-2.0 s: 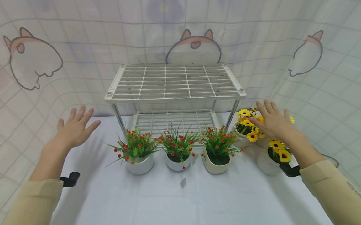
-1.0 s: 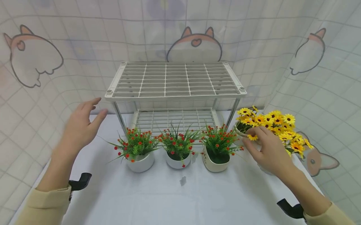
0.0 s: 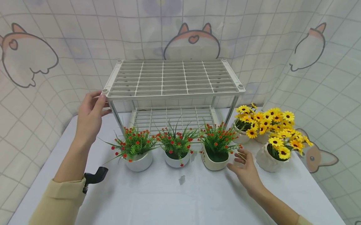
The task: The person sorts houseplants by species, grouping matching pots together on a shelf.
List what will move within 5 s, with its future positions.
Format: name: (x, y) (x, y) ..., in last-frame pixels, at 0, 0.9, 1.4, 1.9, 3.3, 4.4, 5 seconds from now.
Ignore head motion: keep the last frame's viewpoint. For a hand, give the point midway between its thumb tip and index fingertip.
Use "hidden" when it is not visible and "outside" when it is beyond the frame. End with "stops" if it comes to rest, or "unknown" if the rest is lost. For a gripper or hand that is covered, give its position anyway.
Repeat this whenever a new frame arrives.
red flowers in cream oval pot: (216, 151) (216, 152) (216, 152) (217, 152) (217, 152) (225, 152) (242, 145)
right hand: (230, 155) (217, 152) (215, 152) (214, 151) (213, 149) (224, 152) (239, 146)

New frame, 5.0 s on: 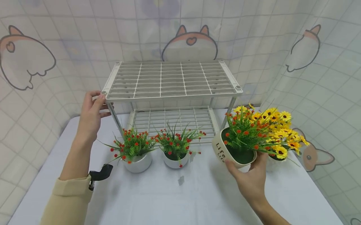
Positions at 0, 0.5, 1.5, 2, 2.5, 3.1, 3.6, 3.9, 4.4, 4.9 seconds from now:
red flowers in cream oval pot: (240, 145) (244, 119) (196, 76) (172, 69) (152, 66) (143, 64) (129, 58) stops
right hand: (237, 146) (242, 129) (198, 91) (176, 81) (157, 76) (153, 75) (140, 72) (139, 75) (157, 106) (185, 130)

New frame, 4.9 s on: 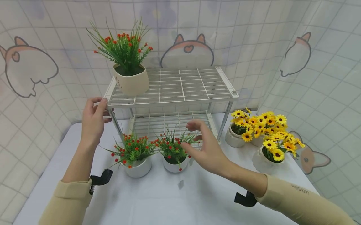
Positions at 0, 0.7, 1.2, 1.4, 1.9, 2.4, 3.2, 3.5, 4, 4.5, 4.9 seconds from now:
red flowers in small white round pot: (175, 155) (175, 155) (175, 155) (175, 155) (174, 154) (174, 154) (179, 151) (183, 144) (190, 128) (188, 102) (178, 74)
right hand: (183, 134) (192, 163) (186, 164) (183, 161) (178, 156) (174, 154) (180, 149) (181, 143) (190, 131) (188, 105) (180, 80)

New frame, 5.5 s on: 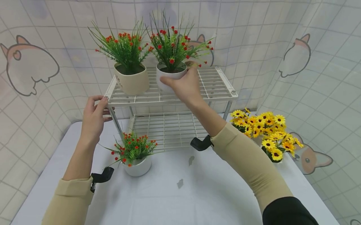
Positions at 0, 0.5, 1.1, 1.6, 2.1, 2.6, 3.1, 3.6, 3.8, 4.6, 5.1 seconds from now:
red flowers in large white round pot: (135, 157) (135, 157) (135, 157) (135, 157) (135, 157) (135, 157) (135, 157) (136, 156) (136, 156) (138, 157) (148, 157)
right hand: (173, 70) (172, 71) (180, 77) (180, 102) (172, 131) (161, 154) (151, 157) (143, 156) (139, 155) (136, 155) (146, 155)

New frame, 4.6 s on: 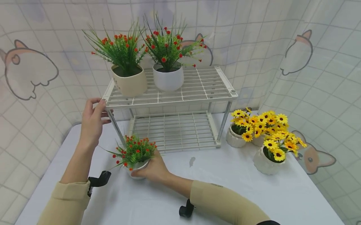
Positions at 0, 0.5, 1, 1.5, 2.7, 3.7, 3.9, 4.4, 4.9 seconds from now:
red flowers in large white round pot: (137, 159) (147, 159) (155, 160) (168, 154) (200, 115) (218, 65) (216, 62) (212, 60) (211, 58)
right hand: (136, 157) (145, 157) (154, 159) (167, 153) (199, 114) (216, 67) (215, 65) (211, 63) (213, 65)

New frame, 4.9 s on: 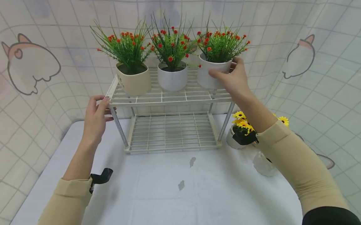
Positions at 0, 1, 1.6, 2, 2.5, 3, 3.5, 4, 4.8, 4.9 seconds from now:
yellow daisies in white textured pot: (267, 162) (267, 162) (267, 162) (267, 162) (272, 156) (272, 156) (271, 156) (270, 155) (263, 158) (262, 158)
right hand: (218, 67) (232, 113) (266, 144) (283, 157) (274, 161) (272, 158) (269, 154) (270, 155) (263, 157) (262, 156)

